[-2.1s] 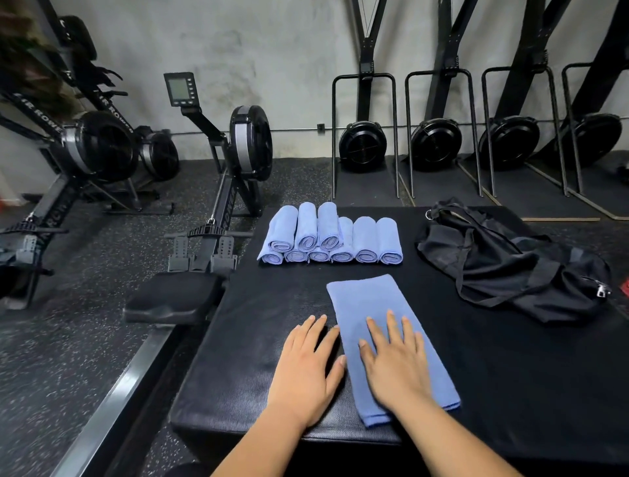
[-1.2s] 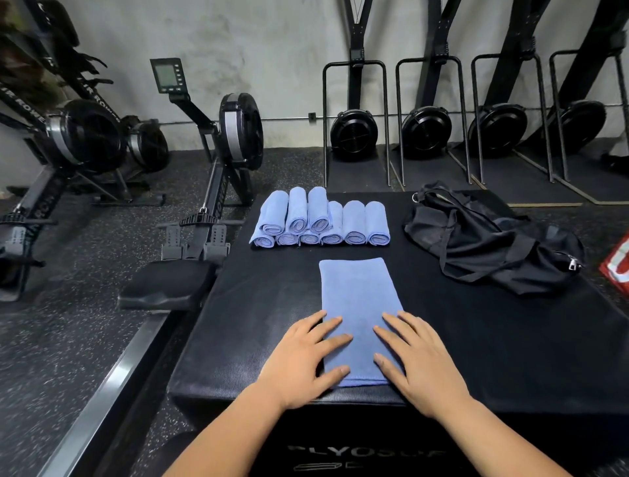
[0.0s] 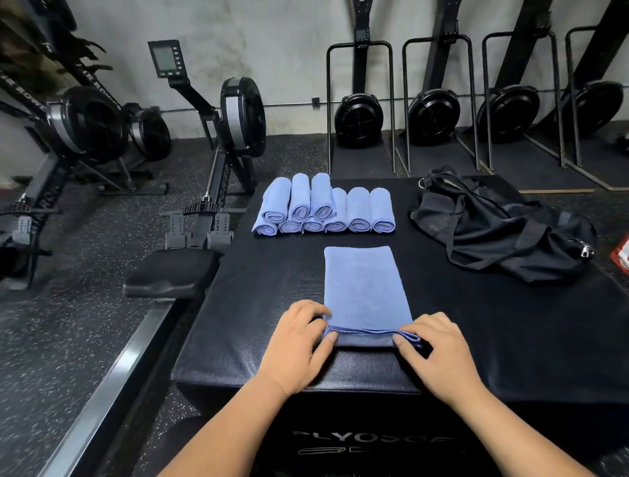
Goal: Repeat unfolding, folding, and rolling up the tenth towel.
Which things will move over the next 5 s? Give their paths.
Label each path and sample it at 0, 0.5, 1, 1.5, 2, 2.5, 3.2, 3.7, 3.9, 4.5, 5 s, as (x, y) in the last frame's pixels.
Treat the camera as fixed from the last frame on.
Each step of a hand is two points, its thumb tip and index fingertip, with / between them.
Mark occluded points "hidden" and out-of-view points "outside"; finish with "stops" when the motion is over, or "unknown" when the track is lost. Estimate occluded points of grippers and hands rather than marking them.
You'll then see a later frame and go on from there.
light blue towel: (367, 297) (365, 299) (364, 298) (365, 295) (363, 296) (363, 294) (361, 303) (361, 303) (361, 301) (362, 314) (362, 310)
left hand: (333, 330)/(322, 338) (330, 335)/(328, 330) (334, 347)/(329, 333) (327, 336)/(328, 330) (326, 322)/(315, 325) (329, 329)/(327, 319) (320, 320)/(320, 329) (321, 321)/(325, 318) (328, 326)/(325, 310) (322, 320)/(314, 334) (321, 318)/(322, 311)
right hand: (398, 339)/(399, 340) (401, 338)/(403, 335) (401, 350)/(406, 341) (409, 336)/(410, 328) (403, 323)/(413, 328) (406, 326)/(409, 320) (405, 325)/(409, 330) (406, 327)/(404, 321) (403, 330)/(403, 312) (407, 323)/(407, 328) (410, 323)/(403, 309)

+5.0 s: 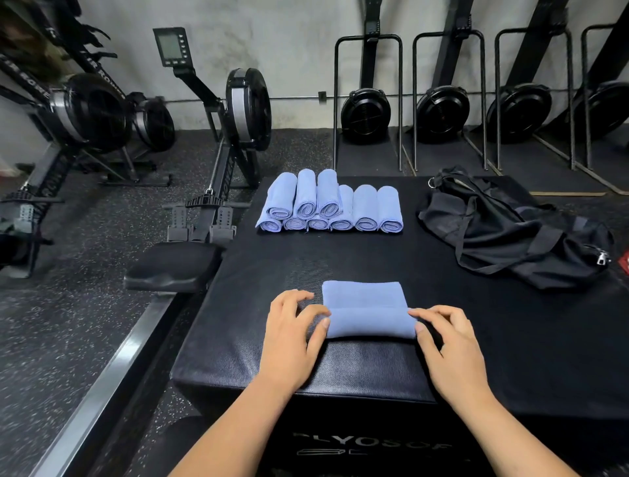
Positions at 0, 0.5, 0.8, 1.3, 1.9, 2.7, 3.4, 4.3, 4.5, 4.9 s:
light blue towel: (369, 314) (367, 311) (367, 331) (366, 325) (370, 320) (355, 297) (363, 226) (351, 190) stops
left hand: (326, 321)/(326, 314) (329, 324)/(325, 308) (326, 324)/(313, 339) (327, 321)/(323, 310) (327, 320)/(314, 325) (356, 304)/(338, 293) (337, 253)/(334, 248) (335, 269)/(323, 254) (335, 269)/(323, 256) (338, 271)/(327, 257)
right hand: (418, 329)/(411, 314) (409, 329)/(410, 311) (411, 331)/(417, 343) (414, 328)/(407, 314) (408, 339)/(413, 334) (363, 337)/(380, 328) (367, 244)/(374, 243) (352, 196)/(361, 198) (353, 199)/(361, 204) (358, 209)/(368, 209)

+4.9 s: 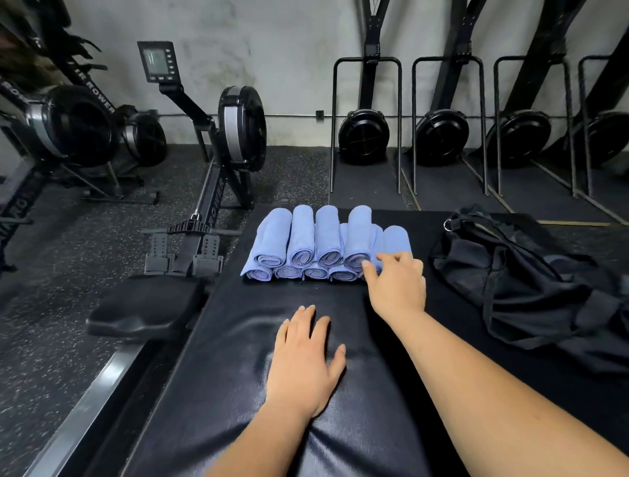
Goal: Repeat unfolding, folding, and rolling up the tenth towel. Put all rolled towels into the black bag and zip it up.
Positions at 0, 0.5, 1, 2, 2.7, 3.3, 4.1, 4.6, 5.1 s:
black duffel bag: (536, 285) (536, 285) (536, 285) (540, 345) (474, 377) (376, 394) (361, 399) (363, 395) (374, 391)
left hand: (342, 346)/(328, 322) (339, 355)/(341, 334) (463, 407)/(442, 355) (477, 446)/(465, 403) outside/(415, 434) outside/(306, 476) (309, 434)/(358, 362) (301, 435)/(338, 329) (292, 426)/(331, 305)
right hand: (367, 261)/(378, 259) (404, 378)/(408, 355) (508, 327)/(521, 290) (540, 440)/(551, 396) outside outside/(403, 459) (456, 412)/(439, 377) (446, 437)/(437, 356) (458, 449)/(415, 350)

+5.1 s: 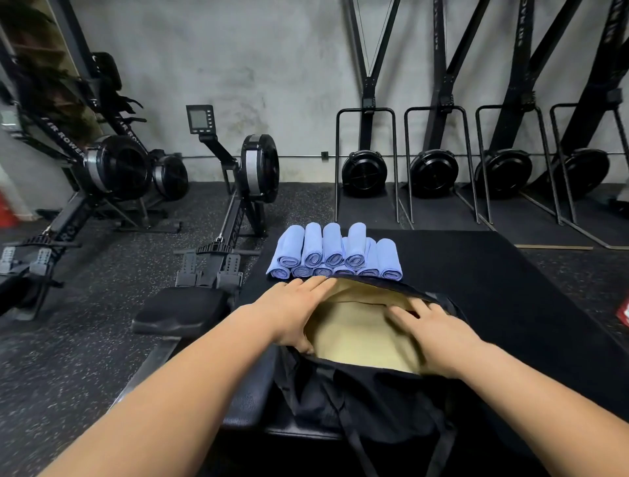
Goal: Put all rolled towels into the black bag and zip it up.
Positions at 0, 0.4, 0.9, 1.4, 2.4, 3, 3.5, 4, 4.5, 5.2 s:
black duffel bag: (369, 362) (371, 358) (370, 363) (374, 368) (375, 357) (368, 350) (377, 354) (372, 365) (367, 375) (375, 371)
light blue towel: (389, 259) (389, 259) (389, 259) (389, 259) (389, 259) (388, 257) (398, 249) (382, 267) (369, 339) (348, 337)
left hand: (309, 350)/(333, 274) (332, 315)/(319, 286) (314, 361)/(338, 304) (337, 363)/(328, 313) (358, 372)/(345, 313) (356, 366)/(347, 314) (354, 363)/(346, 314) (341, 359)/(338, 322) (331, 375)/(318, 299) (321, 381)/(323, 296)
right hand: (417, 366)/(389, 305) (404, 347)/(381, 298) (410, 369)/(391, 303) (394, 380)/(399, 317) (389, 269)/(395, 258) (384, 268)/(393, 256) (407, 262)/(411, 246) (398, 293)/(398, 267) (412, 362)/(394, 338) (345, 357)/(357, 342)

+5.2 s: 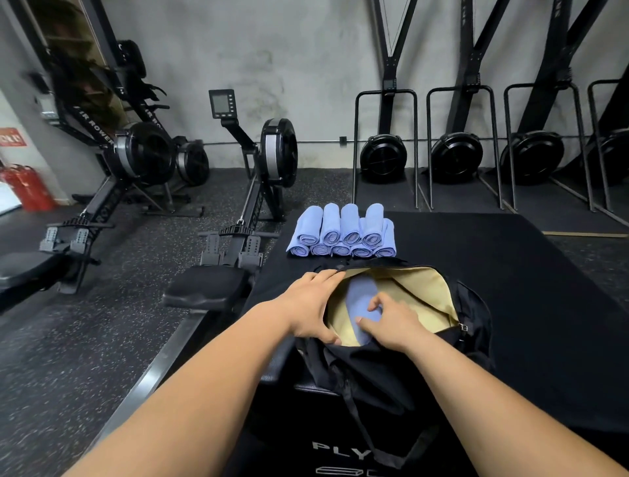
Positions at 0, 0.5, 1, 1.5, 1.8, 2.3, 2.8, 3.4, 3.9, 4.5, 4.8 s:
light blue towel: (372, 224) (372, 224) (372, 224) (372, 224) (372, 224) (372, 218) (374, 220) (370, 217) (375, 258) (401, 298) (370, 312)
black duffel bag: (388, 336) (392, 325) (388, 328) (385, 330) (382, 329) (379, 324) (377, 321) (384, 326) (382, 337) (384, 332) (388, 332)
light blue towel: (364, 308) (345, 304) (332, 309) (336, 305) stops
left hand: (338, 343)/(341, 268) (343, 325)/(344, 260) (324, 312)/(330, 275) (339, 293)/(346, 267) (351, 294)/(349, 270) (357, 299)/(349, 277) (353, 296)/(347, 275) (350, 309)/(349, 268) (339, 325)/(344, 270) (336, 319)/(343, 256) (335, 325)/(344, 263)
right hand: (361, 325)/(372, 313) (338, 329)/(339, 298) (326, 327)/(327, 301) (364, 268)/(354, 271) (395, 230)/(388, 226) (364, 228)/(373, 219) (379, 231)/(382, 218) (382, 234)/(383, 216) (407, 281)/(403, 261) (415, 313)/(408, 290) (373, 339)/(373, 319)

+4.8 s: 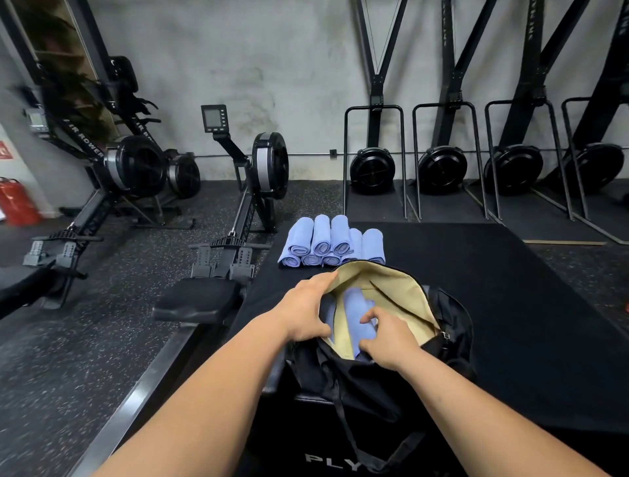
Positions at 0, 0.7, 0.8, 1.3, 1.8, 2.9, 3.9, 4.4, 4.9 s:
light blue towel: (361, 321) (341, 320) (342, 320) (340, 320) (346, 325) stops
black duffel bag: (378, 339) (378, 337) (379, 336) (377, 337) (376, 338) (369, 330) (384, 347) (383, 338) (382, 338)
light blue towel: (372, 247) (372, 247) (372, 247) (372, 247) (372, 247) (372, 246) (390, 273) (389, 312) (371, 322)
left hand: (326, 334)/(334, 272) (321, 333)/(333, 274) (322, 331)/(334, 273) (337, 321)/(340, 271) (364, 293)/(367, 267) (367, 303)/(367, 284) (347, 299)/(352, 264) (346, 299)/(354, 259) (344, 301)/(356, 265)
right hand: (364, 347)/(363, 327) (339, 335)/(350, 310) (340, 337)/(351, 312) (338, 326)/(345, 314) (389, 250)/(387, 245) (374, 257)/(374, 244) (416, 300)/(405, 274) (401, 334)/(388, 308) (371, 330)/(372, 306)

